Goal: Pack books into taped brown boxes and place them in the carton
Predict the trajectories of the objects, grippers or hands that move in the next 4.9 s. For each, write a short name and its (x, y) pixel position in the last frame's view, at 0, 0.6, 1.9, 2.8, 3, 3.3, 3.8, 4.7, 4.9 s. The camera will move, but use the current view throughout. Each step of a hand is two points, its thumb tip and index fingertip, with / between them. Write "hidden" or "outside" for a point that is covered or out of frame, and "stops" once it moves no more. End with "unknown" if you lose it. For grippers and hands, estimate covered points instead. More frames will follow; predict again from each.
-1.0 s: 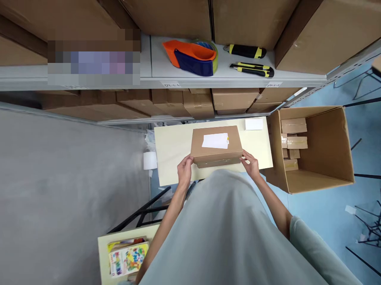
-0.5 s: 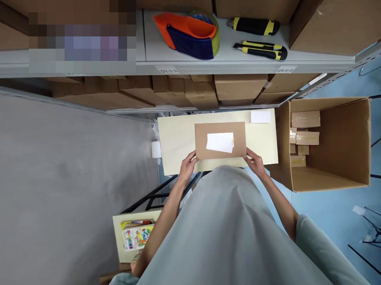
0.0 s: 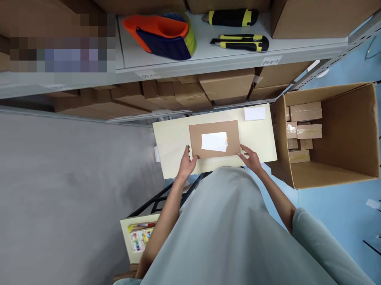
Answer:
white label sheet with yellow corner: (255, 113) (255, 113) (261, 112) (239, 110) (239, 109) (237, 110) (219, 108) (215, 168) (210, 168)
right hand: (238, 153)/(238, 144) (254, 133)/(252, 128) (265, 115)/(262, 114) (245, 118)/(243, 118) (246, 118)/(243, 119) (246, 119)/(243, 119) (246, 119)/(245, 119) (226, 162)/(226, 159) (218, 171)/(222, 166)

